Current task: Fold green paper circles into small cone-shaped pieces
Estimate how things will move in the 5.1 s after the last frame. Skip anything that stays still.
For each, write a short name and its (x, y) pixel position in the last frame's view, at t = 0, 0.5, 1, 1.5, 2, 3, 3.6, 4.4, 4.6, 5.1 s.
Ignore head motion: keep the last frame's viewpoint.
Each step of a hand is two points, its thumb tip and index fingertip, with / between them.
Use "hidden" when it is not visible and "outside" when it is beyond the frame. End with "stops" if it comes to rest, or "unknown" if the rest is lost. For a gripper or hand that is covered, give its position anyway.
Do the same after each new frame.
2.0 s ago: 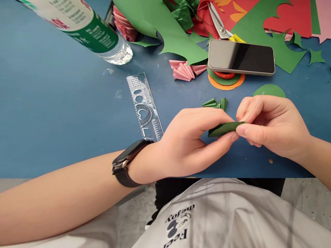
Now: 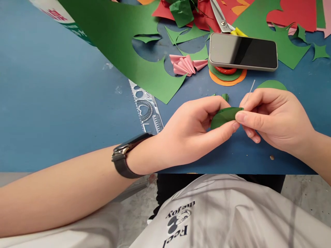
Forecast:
thin metal needle: (246, 101) (247, 105) (245, 107) (244, 109) (243, 110) hidden (243, 110) (243, 110) (242, 108) (240, 106)
left hand: (250, 131)/(223, 131) (250, 129)/(236, 127) (249, 128)/(233, 132) (238, 118)/(229, 127) (236, 120)/(228, 129) (239, 124)/(227, 131) (237, 119)/(233, 132) (235, 120)/(228, 130) (238, 125)/(230, 130) (238, 125)/(211, 127)
right hand: (230, 121)/(246, 119) (230, 124)/(245, 118) (227, 132)/(243, 123) (234, 119)/(245, 116) (232, 124)/(245, 118) (229, 128)/(243, 124) (231, 122)/(238, 117) (229, 121)/(242, 118) (226, 118)/(240, 117) (223, 119)/(240, 114)

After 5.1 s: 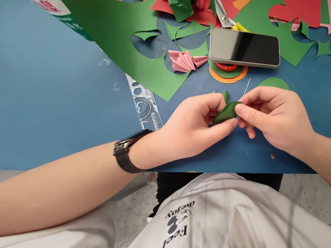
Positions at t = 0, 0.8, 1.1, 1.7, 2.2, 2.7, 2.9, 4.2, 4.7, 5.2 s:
folded green paper circle: (227, 113) (227, 106) (227, 108) (230, 106) (228, 105) (229, 102) (229, 104) (231, 107) (225, 107) (225, 111)
thin metal needle: (242, 103) (244, 100) (243, 101) (248, 104) (248, 104) (249, 99) (251, 99) hidden (248, 103) hidden
left hand: (239, 123)/(211, 125) (237, 120)/(224, 125) (238, 118)/(232, 126) (239, 118)/(236, 128) (234, 115)/(228, 130) (254, 116)/(237, 125) (251, 117)/(235, 128) (240, 118)/(236, 124) (237, 114)/(237, 121) (239, 117)/(240, 128)
right hand: (223, 117)/(241, 112) (232, 116)/(240, 117) (232, 113)/(240, 119) (231, 116)/(247, 118) (232, 113)/(245, 119) (230, 114)/(243, 114) (231, 117)/(244, 114) (233, 116)/(247, 114) (238, 109)/(243, 109) (235, 118)/(242, 120)

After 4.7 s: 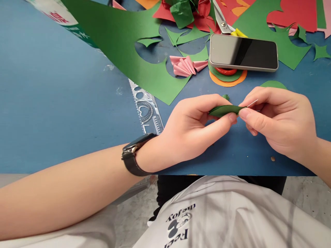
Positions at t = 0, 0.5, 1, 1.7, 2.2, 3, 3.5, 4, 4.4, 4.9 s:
folded green paper circle: (225, 110) (225, 115) (227, 116) (217, 100) (222, 115) (227, 115) (234, 124) (235, 121) (234, 118) (237, 116)
thin metal needle: (247, 107) hidden hidden (228, 111) (221, 102) (223, 100) (224, 107) (217, 103) (222, 107) (222, 107)
left hand: (236, 117)/(236, 124) (238, 120)/(240, 131) (239, 122)/(232, 130) (236, 105)/(221, 109) (241, 108)/(225, 108) (235, 108)/(224, 106) (244, 119)/(236, 117) (249, 115)/(230, 107) (237, 114)/(228, 107) (238, 109)/(235, 109)
right hand: (237, 112)/(242, 112) (234, 121)/(241, 123) (237, 119)/(243, 122) (226, 130)/(232, 122) (232, 117)/(239, 115) (238, 108)/(258, 123) (228, 117)/(246, 126) (234, 109)/(245, 123) (236, 110)/(239, 120) (236, 105)/(241, 117)

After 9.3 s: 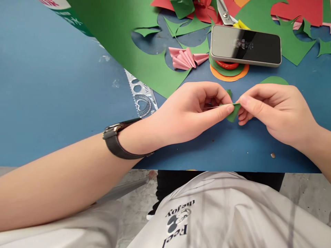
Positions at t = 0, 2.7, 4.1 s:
folded green paper circle: (233, 112) (229, 102) (235, 99)
left hand: (238, 110)/(229, 114) (241, 92)/(234, 95) (232, 115)/(244, 102)

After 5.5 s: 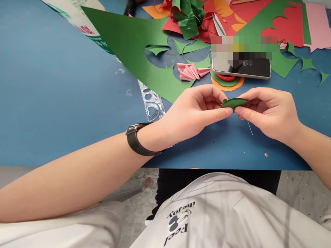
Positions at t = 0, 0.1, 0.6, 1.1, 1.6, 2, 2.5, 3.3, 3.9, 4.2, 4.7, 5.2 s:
folded green paper circle: (234, 103) (234, 103) (230, 104) (223, 105) (224, 106) (224, 105) (224, 111) stops
thin metal needle: (249, 123) (248, 123) (243, 121) (247, 118) (238, 113) (234, 112) (234, 115) (239, 108) (240, 107) (239, 104) (237, 107) (237, 109)
left hand: (239, 114)/(226, 106) (241, 115)/(226, 106) (234, 114)/(228, 107) (234, 114)/(230, 102) (236, 117)/(227, 108) (236, 115)/(227, 111) (236, 123)/(232, 114) (237, 122)/(231, 111) (236, 121)/(231, 111) (237, 120)/(230, 109) (236, 123)/(229, 111) (236, 123)/(231, 113)
right hand: (235, 112)/(235, 107) (234, 113)/(235, 108) (233, 113)/(234, 106) (236, 108)/(237, 103) (236, 105)/(238, 94) (237, 105)/(241, 96) (236, 109)/(239, 101) (236, 111)/(253, 97) (235, 111)/(253, 103) (237, 106)/(251, 101) (233, 117)/(237, 113) (233, 116)/(236, 117)

